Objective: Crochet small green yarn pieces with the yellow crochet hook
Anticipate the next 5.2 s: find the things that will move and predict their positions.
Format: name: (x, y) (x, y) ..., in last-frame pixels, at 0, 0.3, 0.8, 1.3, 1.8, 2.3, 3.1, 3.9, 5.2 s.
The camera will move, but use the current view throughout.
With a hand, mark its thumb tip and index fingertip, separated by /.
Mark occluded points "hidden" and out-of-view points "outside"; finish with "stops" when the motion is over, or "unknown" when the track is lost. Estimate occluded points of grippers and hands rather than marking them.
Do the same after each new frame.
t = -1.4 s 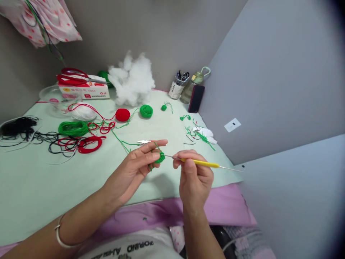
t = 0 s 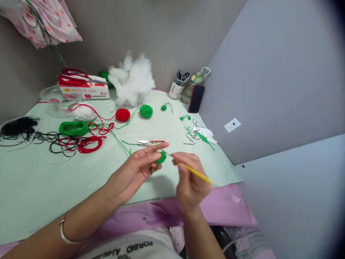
yellow crochet hook: (197, 173) (200, 165) (175, 190) (183, 185) (202, 161) (176, 190) (207, 171) (186, 187) (199, 171)
small green crochet piece: (161, 157) (165, 160) (162, 158) (162, 158) (167, 162) (160, 161) (162, 161) (164, 165) (165, 161)
left hand: (165, 153)/(169, 144) (166, 157)/(171, 145) (167, 157)/(167, 142) (170, 157)/(170, 143) (166, 159)/(172, 147) (168, 159)/(168, 144) (167, 159)/(168, 144) (168, 155)/(171, 146) (171, 161)/(171, 144)
right hand: (179, 163)/(172, 157) (181, 157)/(174, 155) (170, 168)/(161, 160) (171, 165)/(164, 158) (185, 156)/(177, 156) (170, 170)/(163, 162) (184, 164)/(174, 159) (176, 167)/(168, 161) (177, 164)/(170, 159)

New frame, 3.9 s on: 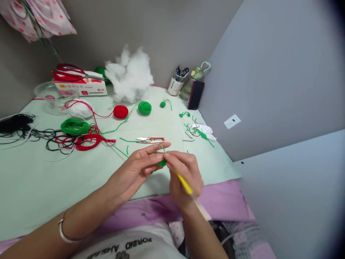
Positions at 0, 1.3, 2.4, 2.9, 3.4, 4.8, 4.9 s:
yellow crochet hook: (185, 184) (198, 167) (178, 188) (182, 184) (201, 156) (197, 162) (201, 161)
left hand: (167, 152)/(170, 143) (170, 157)/(170, 140) (168, 156)/(170, 142) (170, 155)/(171, 141) (168, 158)/(172, 145) stops
right hand: (175, 163)/(167, 157) (176, 160)/(168, 155) (171, 166)/(164, 158) (171, 163)/(165, 156) (186, 153)/(176, 154) (183, 155)/(173, 155) (183, 155)/(174, 155)

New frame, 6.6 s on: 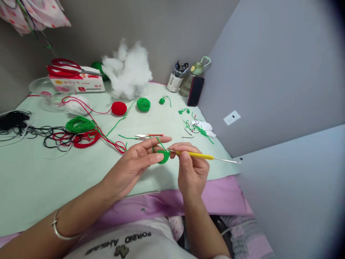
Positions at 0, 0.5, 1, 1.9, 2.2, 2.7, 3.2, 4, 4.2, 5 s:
yellow crochet hook: (199, 155) (200, 155) (207, 170) (183, 178) (201, 157) (207, 163) (201, 157) (201, 151) (204, 159) (185, 176)
right hand: (185, 150)/(177, 150) (184, 150)/(175, 149) (184, 162)/(175, 156) (170, 159)/(163, 153) (184, 151)/(175, 151) (182, 157)/(172, 153) (184, 152)/(174, 152) (187, 149)/(177, 149) (183, 154)/(173, 151) (172, 158)/(165, 152)

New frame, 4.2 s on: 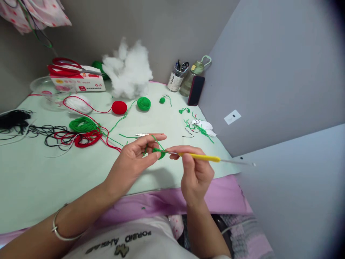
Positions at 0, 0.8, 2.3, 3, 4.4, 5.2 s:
yellow crochet hook: (204, 158) (185, 175) (197, 159) (201, 148) (177, 178) (203, 152)
loose green yarn skein: (84, 125) (84, 125) (94, 129) (96, 131) (101, 132) (104, 133)
right hand: (183, 153)/(174, 150) (172, 157)/(165, 151) (175, 154)/(168, 150) (188, 146)/(179, 148) (169, 158)/(163, 151) (189, 149)/(178, 150)

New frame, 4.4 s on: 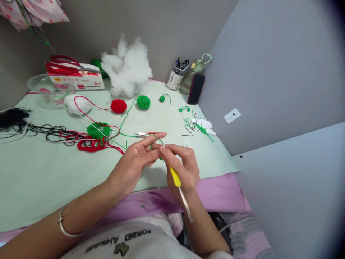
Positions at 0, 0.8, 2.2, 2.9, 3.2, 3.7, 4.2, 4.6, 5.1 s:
yellow crochet hook: (175, 177) (202, 151) (195, 158) (198, 153) (199, 147) (205, 158) (205, 163) (208, 164) (185, 176)
loose green yarn skein: (99, 130) (102, 132) (106, 135) (107, 135) (107, 135) (107, 135) (107, 135) (110, 136) (110, 136)
right hand: (168, 157)/(161, 150) (187, 148)/(177, 149) (180, 150)/(172, 149) (181, 147)/(174, 147) (189, 145)/(179, 148) (186, 153)/(176, 152) (181, 157)/(171, 152) (185, 156)/(175, 151) (168, 159)/(160, 154)

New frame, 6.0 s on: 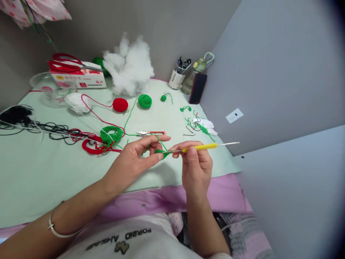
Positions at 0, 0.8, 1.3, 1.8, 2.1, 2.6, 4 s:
yellow crochet hook: (203, 147) (172, 183) (201, 155) (198, 148) (201, 154) (190, 149) (185, 152)
small green crochet piece: (162, 154) (163, 151) (163, 151) (166, 159) (164, 154) (154, 158) (124, 159)
loose green yarn skein: (111, 135) (111, 135) (114, 137) (117, 140) (115, 139) (104, 140) (85, 138)
left hand: (165, 153)/(171, 139) (168, 153)/(170, 135) (170, 152)/(171, 134) (168, 156)/(177, 143) (171, 154)/(173, 136) (163, 161)/(167, 137) (127, 153)/(134, 130)
right hand: (190, 146)/(179, 148) (166, 160)/(157, 154) (185, 150)/(176, 149) (190, 146)/(181, 150) (186, 149)/(177, 149) (176, 149)/(170, 152) (164, 150)/(148, 153)

